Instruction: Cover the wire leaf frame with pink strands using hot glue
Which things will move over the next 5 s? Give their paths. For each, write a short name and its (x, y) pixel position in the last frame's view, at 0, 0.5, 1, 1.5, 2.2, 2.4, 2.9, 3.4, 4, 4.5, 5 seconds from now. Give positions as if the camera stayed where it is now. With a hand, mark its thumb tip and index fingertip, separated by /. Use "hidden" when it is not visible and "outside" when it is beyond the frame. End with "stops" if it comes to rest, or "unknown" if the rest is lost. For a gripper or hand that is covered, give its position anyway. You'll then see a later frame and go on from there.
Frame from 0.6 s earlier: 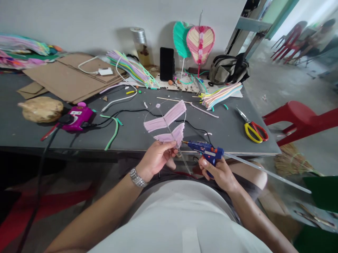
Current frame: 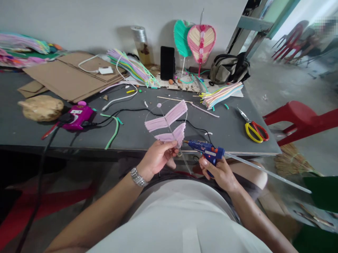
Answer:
right hand: (201, 159)/(206, 167) (200, 160)/(205, 169) (200, 162)/(205, 170) (199, 163)/(204, 170) (199, 161)/(203, 169) (199, 160)/(203, 169) (199, 161)/(199, 166) (199, 162)/(197, 164) (198, 162)/(198, 164) (198, 164)/(198, 167) (200, 165)/(201, 170)

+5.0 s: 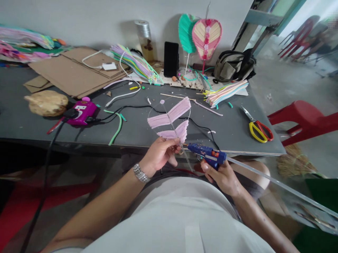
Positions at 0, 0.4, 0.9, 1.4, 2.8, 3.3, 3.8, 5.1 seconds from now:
wire leaf frame with pink strands: (172, 124) (170, 122) (175, 123) (180, 127) (182, 128) (181, 128) (181, 129) (185, 130)
blue hot glue gun: (211, 153) (239, 131) (228, 132) stops
left hand: (183, 140)/(180, 142) (182, 140)/(177, 142) (186, 141)/(181, 144) (189, 144)/(185, 149) unknown
right hand: (203, 163)/(204, 169) (231, 134)/(230, 139) (227, 143)/(227, 141) (194, 143)/(196, 147) (192, 148)/(194, 149) (192, 148)/(194, 149) (194, 149)/(194, 149) (196, 149)/(199, 152)

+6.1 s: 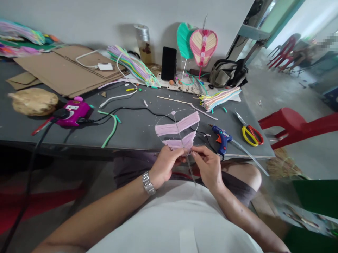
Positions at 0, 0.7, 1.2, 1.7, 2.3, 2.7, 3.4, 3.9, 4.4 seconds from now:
wire leaf frame with pink strands: (179, 132) (179, 133) (173, 137) (174, 135) (174, 134) (175, 134) (174, 130) (177, 130) (182, 131)
right hand: (193, 153)/(190, 151) (194, 151)/(193, 150) (189, 153)/(187, 152) (191, 157)/(186, 153) (192, 161)/(183, 152) (191, 161)/(182, 153) (190, 160)/(184, 150) (189, 158)/(185, 149) (192, 150)/(193, 155)

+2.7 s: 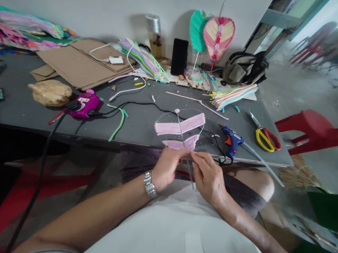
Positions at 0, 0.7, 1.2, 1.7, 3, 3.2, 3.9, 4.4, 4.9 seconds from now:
wire leaf frame with pink strands: (181, 133) (180, 129) (184, 128) (189, 130) (194, 134) stops
left hand: (192, 153)/(187, 153) (195, 149)/(187, 154) (196, 145)/(190, 151) (197, 148)/(193, 152) (199, 152)/(193, 155) (199, 152)/(193, 155) (200, 151)/(193, 155) (199, 149)/(194, 153) (198, 151)/(191, 155)
right hand: (197, 164)/(188, 154) (196, 162)/(189, 151) (195, 160)/(191, 149) (199, 152)/(199, 156) (195, 156)/(196, 157) (196, 156)/(198, 158) (195, 157)/(197, 156) stops

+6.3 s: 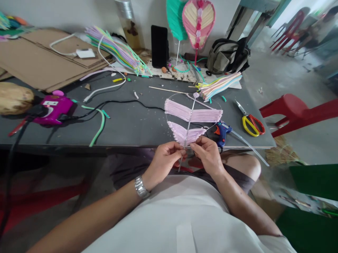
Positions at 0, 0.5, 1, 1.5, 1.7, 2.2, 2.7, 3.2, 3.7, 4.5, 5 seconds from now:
wire leaf frame with pink strands: (190, 122) (189, 121) (180, 107) (181, 106) (178, 107) (176, 110) (178, 109) (182, 116) (183, 118) (182, 120) (174, 111)
left hand: (188, 151)/(184, 154) (190, 151)/(184, 154) (186, 141)/(180, 142) (187, 143)/(182, 143) (186, 143)/(182, 144) (182, 139)/(177, 143) (182, 140)/(177, 144) (186, 144)/(181, 148) (189, 145)/(184, 150) (188, 146)/(184, 150) (183, 141)/(178, 145)
right hand: (189, 143)/(193, 147) (190, 142)/(194, 146) (174, 154)/(177, 155) (181, 154)/(177, 156) (180, 153)/(178, 157) (176, 155)/(174, 158) (179, 154)/(176, 157) (187, 144)/(187, 146) (188, 143)/(191, 146) (186, 143)/(191, 146) (178, 151)/(183, 153)

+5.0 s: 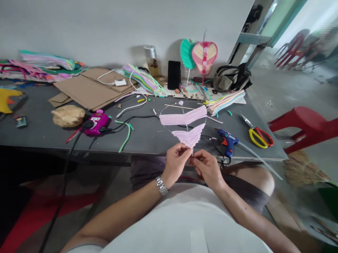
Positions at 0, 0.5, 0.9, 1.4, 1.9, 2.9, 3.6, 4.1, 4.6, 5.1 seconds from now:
wire leaf frame with pink strands: (186, 124) (191, 128) (193, 127) (198, 119) (194, 117) (179, 138) (169, 123) (171, 120) (176, 127) (175, 127)
single pink pipe cleaner strand: (213, 119) (213, 119) (213, 119) (213, 119) (213, 119) (213, 119) (213, 119) (213, 119) (201, 114) (201, 114)
left hand: (194, 149)/(189, 153) (194, 152)/(188, 158) (197, 147)/(192, 152) (199, 137)/(196, 141) (200, 135)/(196, 141) (171, 143)/(174, 143) (162, 128)/(165, 128) (164, 122)/(167, 124) (167, 128)/(167, 126) (167, 128)/(165, 128)
right hand: (190, 158)/(194, 161) (190, 166)/(195, 167) (194, 163)/(198, 165) (197, 151)/(199, 154) (206, 131)/(207, 137) (195, 153)/(199, 156) (195, 146)/(193, 148) (194, 149)/(192, 152) (206, 117)/(204, 119) (205, 115)/(203, 117)

